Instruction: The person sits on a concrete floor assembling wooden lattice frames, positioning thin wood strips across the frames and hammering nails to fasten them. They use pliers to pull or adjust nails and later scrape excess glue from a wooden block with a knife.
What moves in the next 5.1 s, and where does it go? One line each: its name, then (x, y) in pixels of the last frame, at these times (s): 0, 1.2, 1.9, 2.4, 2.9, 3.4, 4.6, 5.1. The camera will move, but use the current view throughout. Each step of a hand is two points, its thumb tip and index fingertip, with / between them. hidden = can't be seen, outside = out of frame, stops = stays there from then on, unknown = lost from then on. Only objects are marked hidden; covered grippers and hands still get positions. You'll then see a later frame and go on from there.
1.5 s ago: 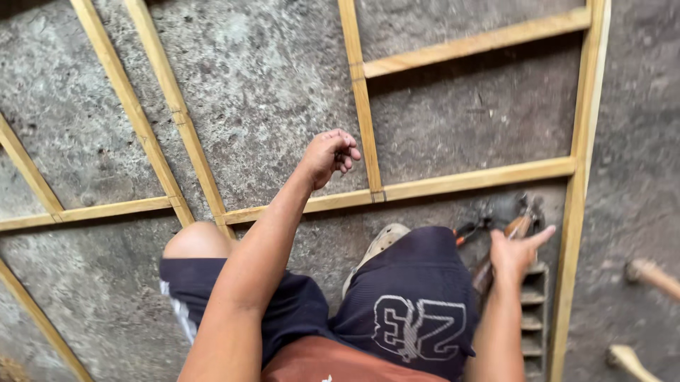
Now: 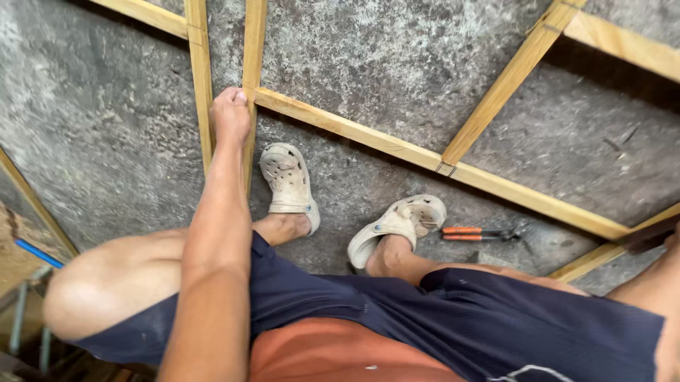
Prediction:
wooden lattice frame: (499, 95) (507, 67) (550, 25) (550, 25) (550, 25) (550, 25) outside hidden
left hand: (242, 93)/(246, 94) (243, 87)/(247, 88) (294, 4)/(292, 15) outside outside outside outside outside

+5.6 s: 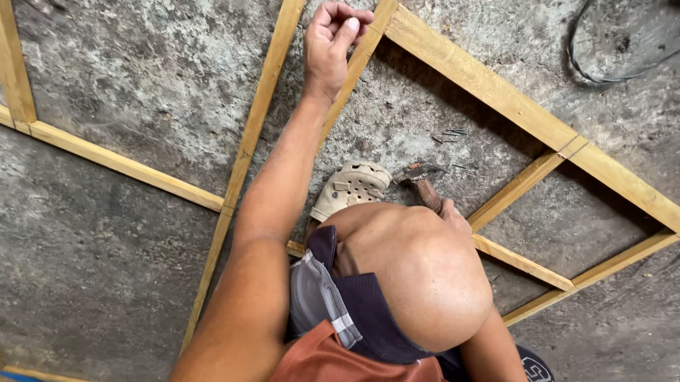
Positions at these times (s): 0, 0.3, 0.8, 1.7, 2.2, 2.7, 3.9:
claw hammer with wooden handle: (429, 195) (455, 181) (486, 93) (438, 56) (426, 55) (457, 73) (450, 48)
left hand: (357, 21)/(359, 17) (379, 8)/(380, 7) (382, 11)/(383, 14) unknown
right hand: (418, 230)/(427, 217) (441, 212)/(453, 196) (454, 128)/(483, 94) (441, 91)/(464, 37) (438, 105)/(461, 46) (451, 119)/(488, 68) (454, 91)/(474, 43)

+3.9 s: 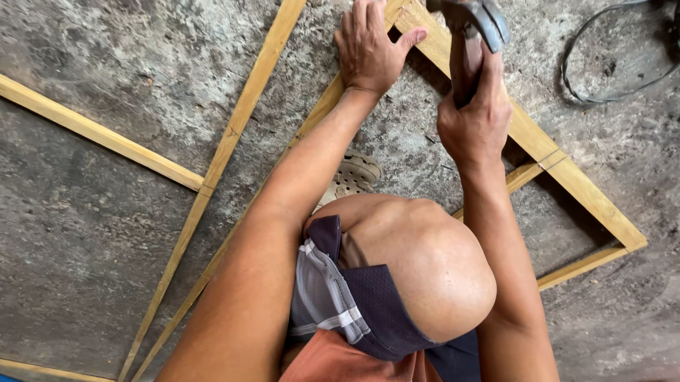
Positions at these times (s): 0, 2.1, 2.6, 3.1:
claw hammer with wooden handle: (467, 53) (438, 29) (439, 17) (433, 34)
left hand: (425, 33)/outside (425, 19)/outside (429, 19)/outside (425, 14)/outside
right hand: (459, 96)/(488, 52) (432, 73)/(457, 22) (437, 66)/(460, 13) (431, 73)/(454, 27)

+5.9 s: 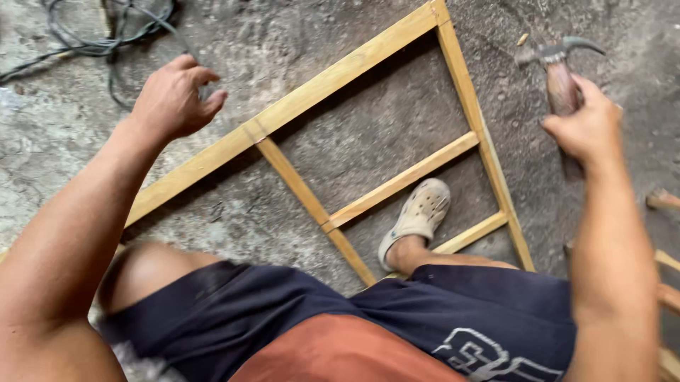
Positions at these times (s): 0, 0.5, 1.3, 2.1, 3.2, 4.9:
claw hammer with wooden handle: (563, 93) (539, 54) (539, 54) (539, 54) (536, 70) (480, 63)
left hand: (223, 94)/(216, 80) (384, 74)/(371, 31) (383, 64)/(378, 24) (406, 17)/(407, 8) (419, 19)/(420, 13) unknown
right hand: (548, 118)/(573, 78) (446, 104)/(464, 75) (446, 94)/(457, 67) (471, 86)/(489, 57) (517, 89)/(530, 74) (462, 81)/(480, 56)

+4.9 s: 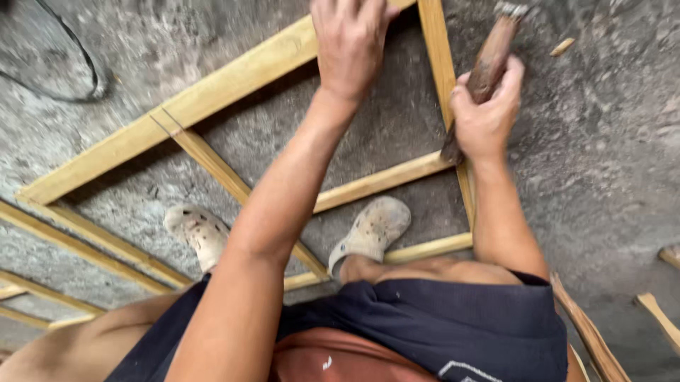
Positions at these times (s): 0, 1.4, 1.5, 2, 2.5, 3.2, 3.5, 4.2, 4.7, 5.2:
claw hammer with wooden handle: (487, 69) (488, 20) (466, 0) (511, 22) (464, 2) (529, 40) (515, 55) (469, 38) stops
wooden lattice frame: (303, 233) (303, 233) (303, 233) (303, 233) (303, 233) (303, 233) (303, 233) (197, 252) (224, 240) (222, 241)
right hand: (459, 83)/(496, 52) (485, 61)/outside (478, 56)/outside (479, 54)/outside (474, 62)/outside (529, 58)/(555, 8) (549, 19)/outside (270, 63)/(226, 40) (271, 57)/(226, 32) (273, 56)/(233, 32)

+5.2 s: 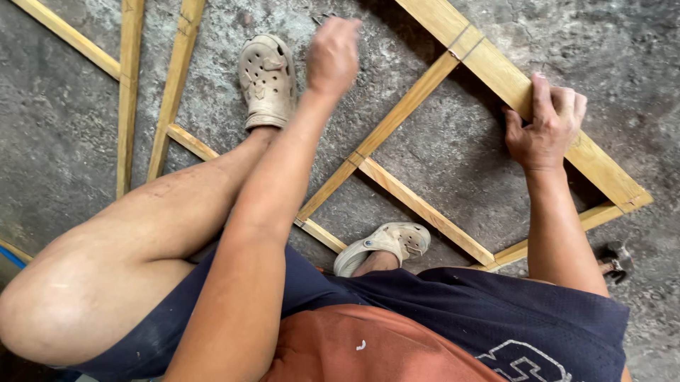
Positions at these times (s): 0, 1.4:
claw hammer with wooden handle: (608, 265) (582, 278)
left hand: (361, 32)/(365, 23) (451, 32)/(449, 29)
right hand: (512, 113)/(536, 83) (564, 271)/(585, 271)

